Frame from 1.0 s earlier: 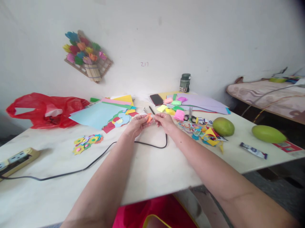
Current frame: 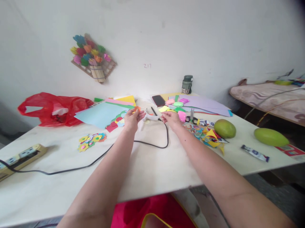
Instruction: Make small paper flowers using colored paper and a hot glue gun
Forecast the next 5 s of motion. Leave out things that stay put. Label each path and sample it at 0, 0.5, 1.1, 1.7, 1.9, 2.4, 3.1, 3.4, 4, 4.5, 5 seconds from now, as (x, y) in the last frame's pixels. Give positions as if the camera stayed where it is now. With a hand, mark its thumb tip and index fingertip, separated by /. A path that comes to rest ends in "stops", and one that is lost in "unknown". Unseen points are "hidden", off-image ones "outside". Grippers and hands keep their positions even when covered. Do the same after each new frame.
orange paper flower: (137, 109) (135, 109) (140, 112) (141, 112) (141, 112) (142, 112) (141, 112) (140, 112) (140, 113) (142, 116) (139, 114)
left hand: (139, 109)/(138, 110) (137, 110)/(135, 114) (142, 112)/(140, 116) (142, 112)/(141, 116) (142, 112)/(141, 116) (143, 113)/(141, 116) (142, 113)/(140, 116) (142, 113)/(140, 116) (141, 114)/(139, 116) (144, 116)/(140, 119) (141, 114)/(137, 116)
right hand: (160, 113)/(162, 114) (154, 119)/(158, 120) (155, 119)/(157, 121) (152, 120)/(154, 123) (155, 116)/(154, 119) (154, 123)/(152, 125) (152, 126)/(153, 126) (152, 125)/(156, 127) (153, 127)/(152, 128) (155, 121)/(154, 121) (152, 120)/(149, 114)

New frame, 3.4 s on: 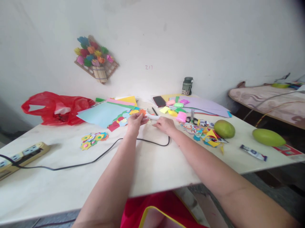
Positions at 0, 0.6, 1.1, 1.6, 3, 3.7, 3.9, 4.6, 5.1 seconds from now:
white hot glue gun: (153, 117) (153, 117) (153, 117) (149, 115) (162, 111) stops
orange paper flower: (142, 112) (142, 113) (144, 115) (142, 114) (144, 119) stops
left hand: (144, 113)/(142, 116) (143, 113)/(142, 116) (146, 116)/(142, 118) (143, 114)/(139, 115) (144, 121)/(143, 121) stops
right hand: (153, 125)/(157, 126) (154, 127)/(153, 127) (156, 120)/(155, 121) (154, 120)/(150, 115) (161, 120)/(164, 121) (159, 121)/(161, 121) stops

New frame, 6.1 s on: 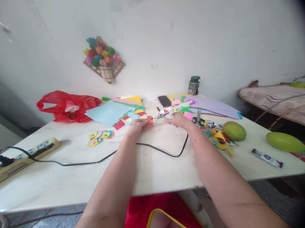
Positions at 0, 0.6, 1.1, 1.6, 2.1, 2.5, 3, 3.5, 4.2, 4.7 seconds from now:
white hot glue gun: (166, 113) (167, 112) (166, 113) (164, 112) (153, 115) stops
orange paper flower: (150, 119) (150, 119) (150, 119) (142, 112) (142, 110) (145, 112) (141, 112) (152, 119) (153, 122) (154, 122)
tiny pink paper circle: (160, 129) (160, 129) (160, 129) (160, 129) (160, 129) (160, 129) (158, 129) (157, 116) (154, 120) hidden
left hand: (149, 121)/(149, 122) (149, 121)/(150, 122) (149, 121)/(150, 122) (141, 114)/(141, 115) (142, 112)/(141, 113) (145, 114)/(145, 115) (141, 113)/(141, 114) (152, 120)/(151, 121) (153, 121)/(153, 122) (153, 121)/(154, 121)
right hand: (163, 121)/(168, 122) (163, 121)/(168, 121) (163, 121)/(167, 122) (165, 118)/(163, 114) (156, 119)/(154, 116) (157, 125)/(157, 127) (159, 130)/(158, 129) (156, 118)/(158, 117) (154, 119)/(153, 119) (154, 120)/(153, 119)

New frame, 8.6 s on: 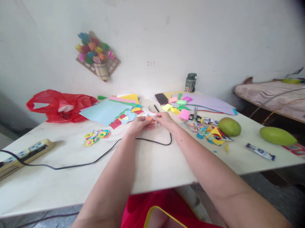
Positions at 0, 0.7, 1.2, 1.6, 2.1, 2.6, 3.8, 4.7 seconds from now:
right hand: (152, 117)/(153, 120) (152, 117)/(153, 120) (149, 119)/(151, 120) (151, 117)/(151, 119) (150, 118)/(154, 120) (152, 113)/(152, 118) (151, 118)/(155, 121) (155, 115)/(153, 113)

